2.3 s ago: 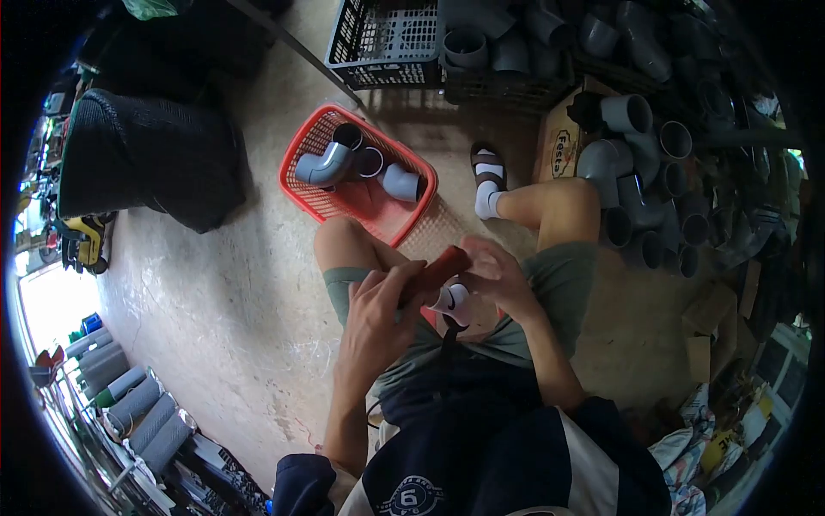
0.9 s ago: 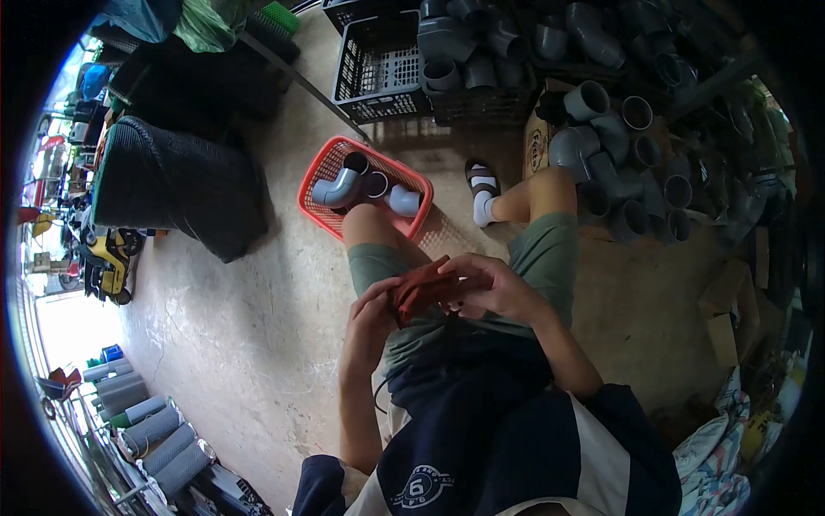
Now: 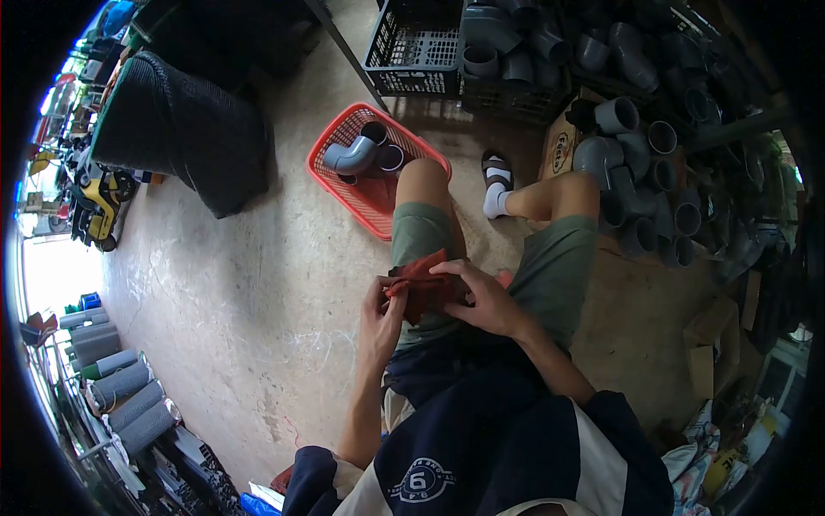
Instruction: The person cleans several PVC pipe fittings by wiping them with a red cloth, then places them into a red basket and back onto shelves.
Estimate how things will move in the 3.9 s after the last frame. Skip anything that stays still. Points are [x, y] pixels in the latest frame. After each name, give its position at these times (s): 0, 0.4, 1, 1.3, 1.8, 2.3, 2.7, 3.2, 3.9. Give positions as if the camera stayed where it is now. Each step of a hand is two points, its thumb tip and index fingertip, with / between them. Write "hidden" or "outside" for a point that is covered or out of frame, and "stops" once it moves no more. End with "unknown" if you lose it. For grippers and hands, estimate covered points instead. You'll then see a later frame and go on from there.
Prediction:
red cloth: [423, 285] [433, 285] [433, 265] [426, 266] [424, 272] [440, 273] [438, 272] [448, 267] [517, 165]
left hand: [403, 283]/[405, 286] [417, 284]/[413, 293] [411, 283]/[418, 272] [401, 285]/[414, 274] [389, 285]/[399, 271] [423, 312]/[425, 289] [416, 316]/[431, 284] [434, 302]/[428, 268] [403, 232]/[398, 212]
right hand: [445, 309]/[435, 269] [438, 305]/[447, 258] [440, 280]/[475, 239] [442, 279]/[460, 244] [471, 252]/[478, 226] [480, 224]/[439, 242] [459, 246]/[437, 240] [470, 258]/[453, 238] [526, 160]/[520, 154]

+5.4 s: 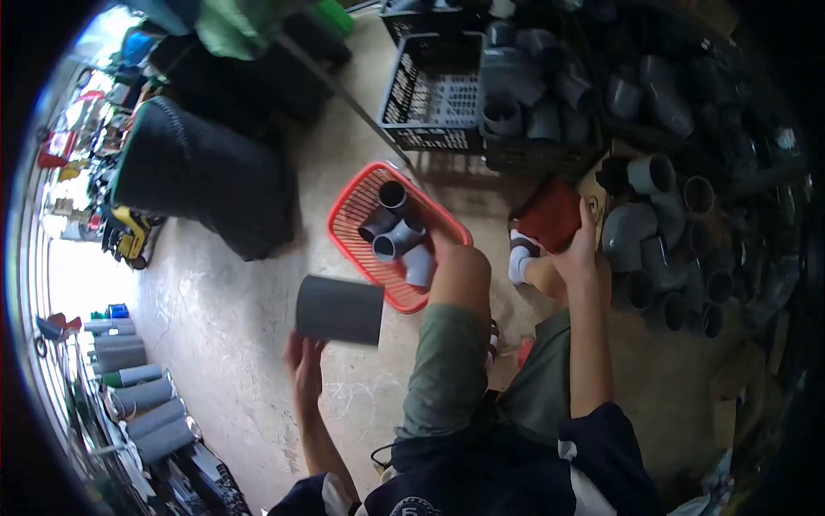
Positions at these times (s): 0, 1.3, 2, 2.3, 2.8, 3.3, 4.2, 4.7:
red cloth: [550, 215] [524, 291] [529, 285] [500, 324] [526, 278] [530, 285] [505, 313] [519, 313]
grey straight PVC coupling: [339, 311] [513, 274] [501, 280] [489, 259] [509, 297] [506, 304] [487, 273] [507, 283]
left hand: [306, 337]/[303, 316] [489, 264]/[522, 264] [467, 265]/[517, 264] [446, 250]/[506, 250] [490, 280]/[509, 250] [489, 268]/[523, 277] [439, 241]/[495, 238] [477, 257]/[520, 265]
right hand: [584, 198]/[557, 192] [508, 318]/[523, 274] [526, 276]/[549, 234] [487, 339]/[511, 293] [521, 268]/[551, 228] [530, 271]/[556, 238] [501, 310]/[534, 274] [508, 323]/[532, 281]

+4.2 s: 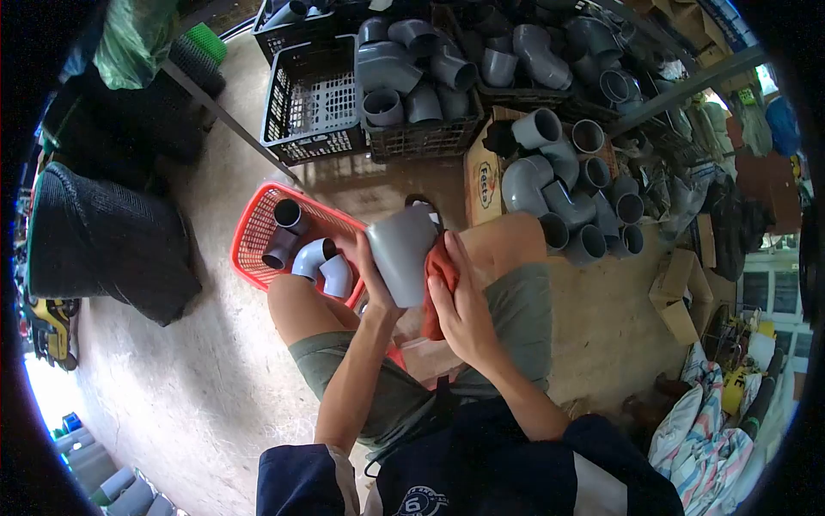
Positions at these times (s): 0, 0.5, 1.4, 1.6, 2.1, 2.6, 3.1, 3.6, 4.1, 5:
red cloth: [440, 281] [453, 276] [447, 249] [439, 282] [431, 272] [444, 289] [432, 266] [439, 271] [427, 270] [424, 270]
grey straight PVC coupling: [405, 255] [428, 260] [410, 275] [404, 259] [406, 276] [415, 260] [400, 277] [395, 279] [412, 254] [401, 250]
left hand: [352, 234]/[404, 217] [393, 239]/[435, 237] [360, 248]/[407, 239] [358, 235]/[407, 225] [364, 243]/[418, 236] [364, 233]/[414, 229] [355, 251]/[413, 240] [352, 248]/[396, 238] [381, 236]/[425, 232] [366, 232]/[412, 223]
right hand: [435, 279]/[455, 236] [445, 289]/[456, 242] [443, 220]/[439, 198] [435, 277]/[443, 236] [425, 243]/[431, 206] [434, 300]/[437, 255] [428, 241]/[437, 209] [440, 243]/[441, 218] [425, 265]/[436, 223] [427, 220]/[440, 188]

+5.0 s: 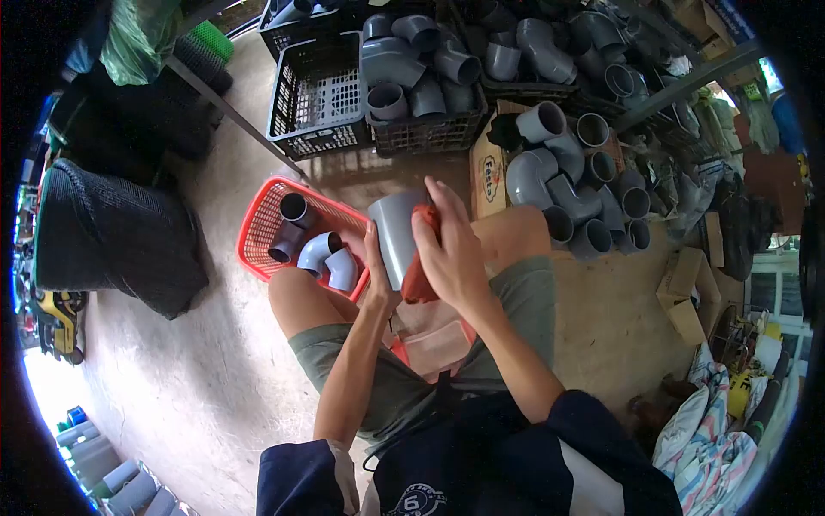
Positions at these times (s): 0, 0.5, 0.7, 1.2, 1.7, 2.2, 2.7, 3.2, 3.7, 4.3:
red cloth: [421, 258] [452, 275] [445, 270] [422, 286] [456, 237] [437, 252] [459, 272] [441, 288] [430, 273] [462, 277]
grey straight PVC coupling: [401, 240] [424, 245] [424, 250] [406, 250] [435, 259] [412, 266] [416, 244] [423, 261] [401, 255] [429, 259]
left hand: [365, 221]/[413, 214] [382, 217]/[421, 214] [389, 225]/[433, 227] [356, 232]/[416, 221] [393, 239]/[435, 233] [372, 242]/[436, 227] [368, 230]/[424, 216] [382, 228]/[422, 233] [351, 234]/[402, 219] [379, 231]/[421, 230]
right hand: [424, 207]/[437, 176] [450, 261]/[462, 219] [435, 278]/[444, 231] [422, 279]/[440, 236] [455, 185]/[455, 165] [438, 217]/[451, 184] [460, 223]/[475, 193] [445, 263]/[460, 224] [434, 261]/[454, 218] [462, 265]/[479, 222]

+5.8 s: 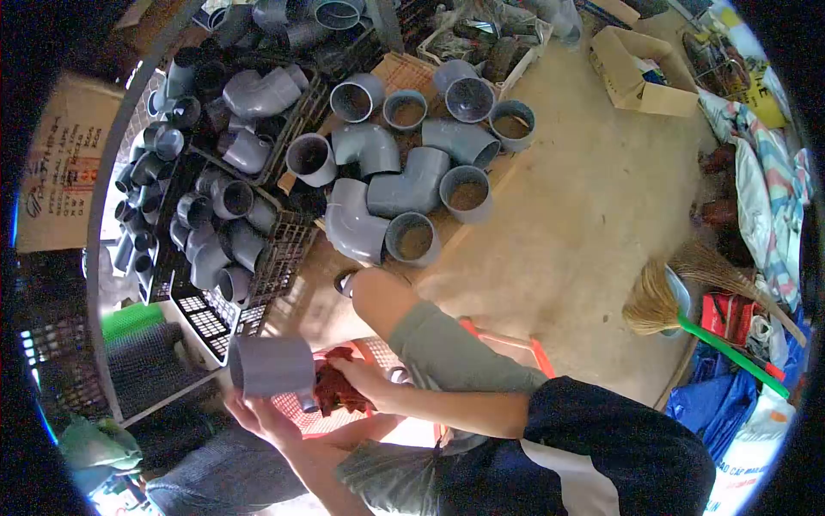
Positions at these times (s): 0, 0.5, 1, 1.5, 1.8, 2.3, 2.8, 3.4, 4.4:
red cloth: [339, 383] [354, 379] [333, 380] [341, 386] [345, 374] [346, 380] [324, 416] outside [329, 513]
grey straight PVC coupling: [272, 366] [378, 154] [396, 135] stops
grey 45-degree PVC elbow: [349, 385] [349, 385] [349, 385] [349, 385] [349, 383] [348, 380] [330, 396] [379, 505] outside
left hand: [247, 396]/[240, 381] [394, 173]/[374, 164] [457, 370]/[453, 347] outside/[426, 499] [286, 398]/[288, 390] [363, 377]/[347, 393] [344, 397]/[333, 407] outside/[362, 497] outside
right hand: [329, 361]/[324, 376] [338, 357]/[334, 371] [341, 346]/[333, 360] [334, 358]/[327, 366] [344, 351]/[337, 361] [340, 359]/[342, 363] [318, 397]/[319, 398] outside outside/[294, 498]

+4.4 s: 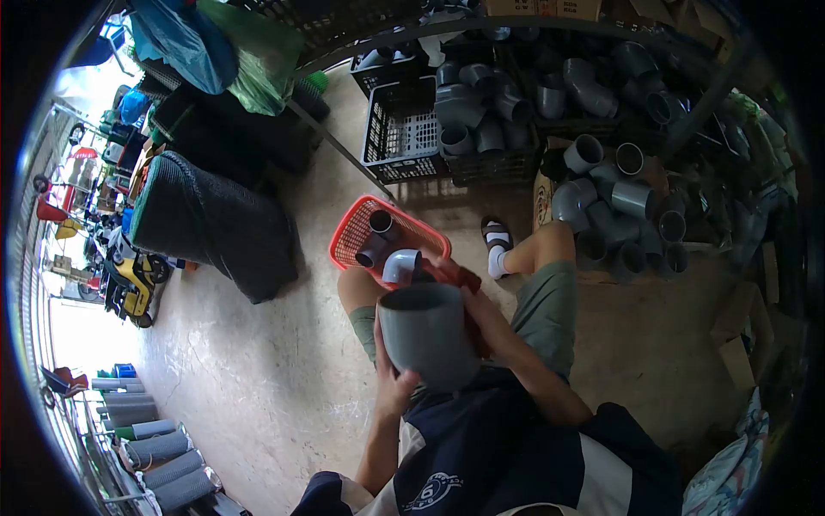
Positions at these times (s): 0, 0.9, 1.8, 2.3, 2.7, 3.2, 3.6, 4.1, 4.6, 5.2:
red cloth: [467, 299] [454, 321] [487, 288] [462, 314] [466, 314] [467, 308] [455, 328] [475, 308] [480, 299] [497, 275]
grey 45-degree PVC elbow: [429, 335] [410, 311] [452, 339] [424, 337] [422, 334] [438, 328] [419, 336] [443, 359] [458, 363] [455, 317]
left hand: [415, 369]/[379, 311] [418, 321]/[388, 288] [445, 349]/[431, 309] [401, 334]/[418, 309] [384, 339]/[413, 310] [437, 335]/[415, 295] [407, 321]/[422, 296] [415, 336]/[438, 314] [424, 332]/[442, 303] [439, 317]/[401, 277]
right hand: [457, 288]/[439, 268] [451, 322]/[449, 285] [474, 292]/[473, 241] [446, 318]/[444, 271] [451, 325]/[445, 272] [452, 285]/[445, 244] [438, 320]/[435, 270] [458, 306]/[443, 259] [470, 311]/[454, 264] [483, 278]/[479, 236]

